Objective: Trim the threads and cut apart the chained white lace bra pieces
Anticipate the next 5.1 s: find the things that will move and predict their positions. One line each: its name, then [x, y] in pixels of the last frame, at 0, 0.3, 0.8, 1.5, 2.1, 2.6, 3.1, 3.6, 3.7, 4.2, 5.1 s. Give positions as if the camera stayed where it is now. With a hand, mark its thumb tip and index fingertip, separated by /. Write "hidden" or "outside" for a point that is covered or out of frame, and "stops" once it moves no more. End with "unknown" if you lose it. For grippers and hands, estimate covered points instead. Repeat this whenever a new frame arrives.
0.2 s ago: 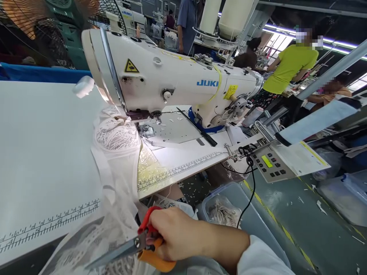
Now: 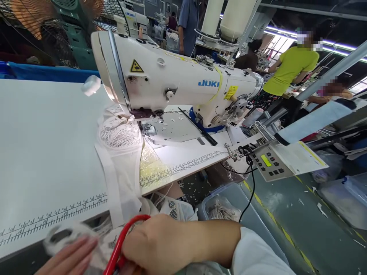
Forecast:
red and orange handled scissors: [119, 252] [144, 248] [139, 234] [124, 230] [117, 234] [161, 227] [164, 255] [162, 253] [172, 251] [155, 245] [188, 224]
white lace bra piece: hidden hidden hidden outside [127, 274] outside outside outside outside outside [147, 249]
right hand: outside/[130, 265] [147, 273]/[151, 259] [149, 236]/[146, 232] [134, 246]/[143, 227] [136, 241]/[143, 227] outside/[158, 240] outside/[179, 261] outside/[178, 260] [157, 271]/[178, 250] [143, 263]/[147, 252] [177, 232]/[171, 219]

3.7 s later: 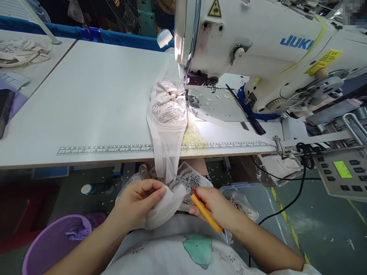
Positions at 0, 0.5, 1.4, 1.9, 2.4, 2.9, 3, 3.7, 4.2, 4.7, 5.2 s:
red and orange handled scissors: [198, 202] [188, 190] [218, 189] [188, 200] [190, 205] [204, 203] [205, 203] [204, 218] [212, 218] [202, 199] [199, 175]
white lace bra piece: [162, 206] [172, 205] [178, 192] [174, 202] [175, 199] [157, 207] [156, 210] [156, 208] [159, 217] [171, 206] [183, 210]
left hand: [168, 192]/[166, 196] [173, 195]/[172, 191] [161, 197]/[159, 207] [166, 202]/[168, 211] [161, 201]/[163, 207] [124, 209]/[130, 217] [121, 217]/[130, 226] [138, 191]/[128, 200] [136, 197]/[134, 201] [161, 190]/[165, 187] [176, 190]/[182, 165]
right hand: [185, 209]/[203, 205] [179, 198]/[182, 192] [205, 192]/[203, 179] [180, 209]/[182, 201] [190, 209]/[184, 202] [194, 207]/[196, 205] [195, 209]/[196, 206] [194, 210]/[195, 214] [195, 215]/[199, 214] [184, 206]/[191, 196] [183, 190]/[187, 182]

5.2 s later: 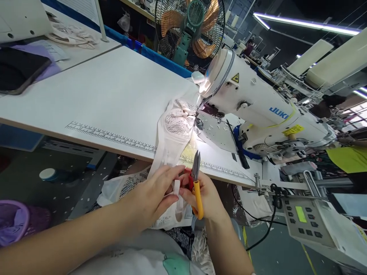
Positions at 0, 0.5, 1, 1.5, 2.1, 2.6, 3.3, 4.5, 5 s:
red and orange handled scissors: [196, 183] [196, 185] [196, 185] [198, 190] [182, 194] [156, 213] [160, 222] [198, 215] [215, 219]
white lace bra piece: [175, 210] [172, 209] [170, 210] [166, 214] [144, 190] [124, 208] [121, 206] [106, 202] [138, 204]
left hand: [172, 191]/[186, 170] [170, 189]/[180, 169] [172, 193]/[175, 179] [170, 193]/[168, 204] [147, 166]/[141, 171] [128, 177]/[122, 178] [106, 194]/[110, 196] unknown
right hand: [178, 193]/[184, 186] [176, 192]/[187, 189] [176, 189]/[186, 187] [169, 197]/[186, 191] [166, 202]/[173, 192] [153, 220]/[159, 217] [154, 219]/[154, 219] [190, 216]/[189, 215] [200, 221]/[201, 223]

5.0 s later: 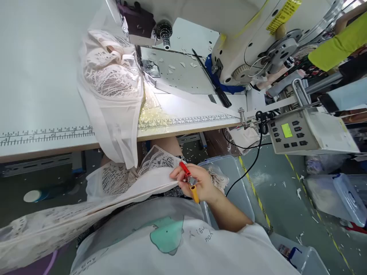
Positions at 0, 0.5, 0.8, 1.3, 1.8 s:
red and orange handled scissors: [191, 182] [176, 105] [194, 86] [180, 65] [180, 65]
white lace bra piece: [75, 218] [54, 137] [72, 126] [13, 113] outside
right hand: [179, 187]/[182, 187] [173, 117]/[176, 118] [192, 95]/[196, 96] [77, 105]/[82, 80] [21, 120]/[62, 126]

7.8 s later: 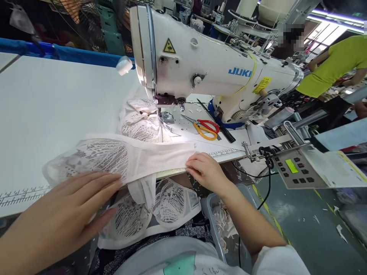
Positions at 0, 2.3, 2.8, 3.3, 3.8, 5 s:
white lace bra piece: [120, 159] [110, 154] [86, 183] [105, 174] [97, 178] [101, 173]
left hand: [121, 203]/[129, 184] [102, 173]/[120, 170] [92, 154]/[105, 154] unknown
right hand: [187, 168]/[185, 169] [182, 151]/[181, 156] [177, 149]/[178, 148] [178, 143]/[177, 137] [186, 149]/[187, 145] [173, 161]/[172, 160]

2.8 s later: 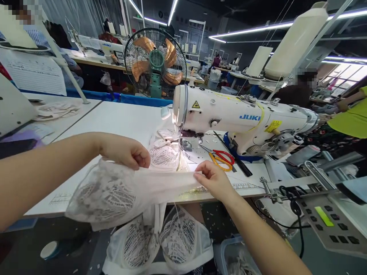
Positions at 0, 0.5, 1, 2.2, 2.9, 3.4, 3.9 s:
white lace bra piece: [129, 192] [138, 188] [137, 190] [136, 187] [132, 187] [130, 190] [133, 200]
right hand: [195, 176]/[196, 174] [196, 170]/[196, 164] [203, 176]/[204, 173] [190, 186]/[189, 185] [174, 178]/[172, 176] [191, 176]/[195, 179] [194, 185]/[192, 186]

